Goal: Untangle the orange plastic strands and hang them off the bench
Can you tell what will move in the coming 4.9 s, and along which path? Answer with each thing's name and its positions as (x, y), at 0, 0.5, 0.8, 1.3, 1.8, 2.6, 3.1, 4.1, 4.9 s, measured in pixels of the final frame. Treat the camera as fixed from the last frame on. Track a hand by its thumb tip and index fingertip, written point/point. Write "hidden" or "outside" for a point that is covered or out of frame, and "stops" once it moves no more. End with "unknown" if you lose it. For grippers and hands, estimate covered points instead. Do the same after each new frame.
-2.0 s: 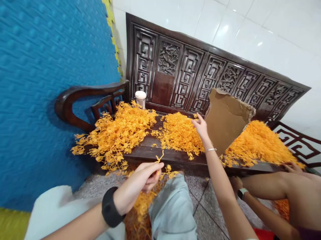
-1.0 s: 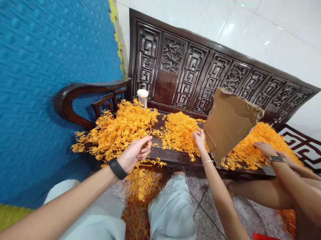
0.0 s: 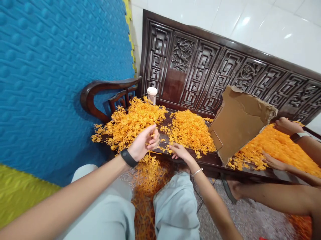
orange plastic branching strand: (151, 152) (162, 142) (169, 145) (171, 160) (171, 156) (166, 152) (165, 145) (169, 153) (155, 141)
left hand: (157, 126)/(154, 138) (172, 149)/(170, 138) (173, 149)/(170, 151) (183, 140)/(178, 142) (179, 136)/(174, 139) (173, 153)/(166, 158) (170, 146)/(166, 149) (177, 149)/(176, 152) (161, 139)/(159, 143)
right hand: (168, 147)/(168, 149) (175, 147)/(172, 142) (183, 146)/(177, 142) (187, 134)/(184, 135) (200, 111)/(199, 109) (198, 112)/(198, 112) (199, 110)/(198, 110) (198, 129)/(198, 131) (205, 114)/(204, 114)

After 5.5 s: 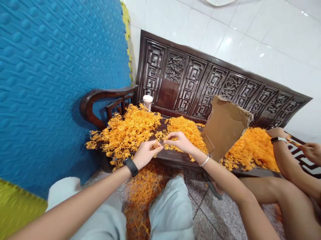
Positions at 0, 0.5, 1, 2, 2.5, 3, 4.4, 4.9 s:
orange plastic branching strand: (160, 142) (168, 140) (166, 150) (183, 153) (173, 143) (163, 140) (167, 156) (165, 156)
left hand: (163, 147)/(162, 151) (174, 139)/(173, 142) (174, 130)/(174, 133) (189, 152)/(188, 157) (180, 142)/(178, 145) (170, 141)/(168, 144) (175, 149)/(171, 151) (173, 156)/(168, 161)
right hand: (164, 142)/(166, 143) (178, 129)/(177, 133) (177, 120)/(176, 123) (192, 117)/(194, 116) (194, 116)/(194, 117) (171, 135)/(168, 132) (184, 142)/(184, 145) (200, 124)/(199, 125)

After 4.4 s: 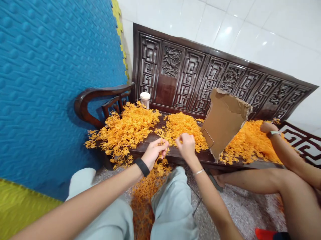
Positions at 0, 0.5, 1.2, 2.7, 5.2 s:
orange plastic branching strand: (162, 152) (160, 152) (153, 147) (171, 151) (172, 157)
left hand: (171, 145)/(166, 147) (169, 152)/(164, 157) (163, 140)/(163, 140) (167, 138)/(162, 146) (177, 160)/(167, 166)
right hand: (181, 138)/(181, 141) (199, 119)/(197, 120) (182, 126)/(181, 125) unknown

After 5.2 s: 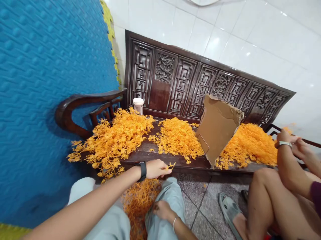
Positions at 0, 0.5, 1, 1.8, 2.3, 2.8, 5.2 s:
orange plastic branching strand: (168, 167) (147, 165) (179, 174) (191, 178) (176, 177) (161, 159) (150, 207)
left hand: (174, 171)/(163, 178) (155, 140)/(158, 152) (186, 197)/(183, 186) (178, 198)/(182, 194) (174, 177)/(176, 193) (160, 157)/(162, 158) (161, 203)/(154, 215)

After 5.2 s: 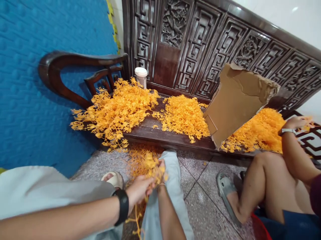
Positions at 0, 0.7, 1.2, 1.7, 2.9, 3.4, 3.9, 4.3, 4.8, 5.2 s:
orange plastic branching strand: (149, 179) (153, 137) (156, 131) (157, 147) (160, 140) (165, 139) (164, 140) (147, 166) (153, 131) (161, 127)
left hand: (161, 176)/(153, 186) (152, 127)/(150, 134) (157, 124)/(154, 132) (160, 137)/(156, 147) (161, 137)/(159, 144) (165, 136)/(164, 143) (164, 138)/(163, 145) (152, 156)/(145, 171) (153, 127)/(146, 137) (165, 122)/(161, 129)

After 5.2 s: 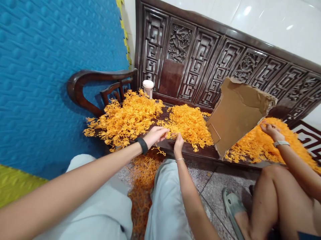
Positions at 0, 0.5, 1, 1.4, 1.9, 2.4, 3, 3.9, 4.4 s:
orange plastic branching strand: (166, 135) (165, 137) (148, 151) (144, 153) (144, 165) (137, 147) (158, 136) (160, 136) (156, 131)
left hand: (170, 130)/(166, 137) (169, 135)/(164, 143) (148, 151)/(144, 160) (143, 151)/(138, 161) (144, 164)/(134, 179) (136, 138)/(131, 150) (162, 135)/(155, 143) (161, 138)/(155, 144) (157, 129)/(153, 136)
right hand: (179, 135)/(173, 136) (179, 134)/(177, 137) (171, 135)/(169, 137) (167, 137)/(166, 140) (174, 133)/(174, 131) (175, 134)/(175, 133) (175, 136)/(174, 131) (174, 137)/(176, 130) (172, 136)/(171, 133)

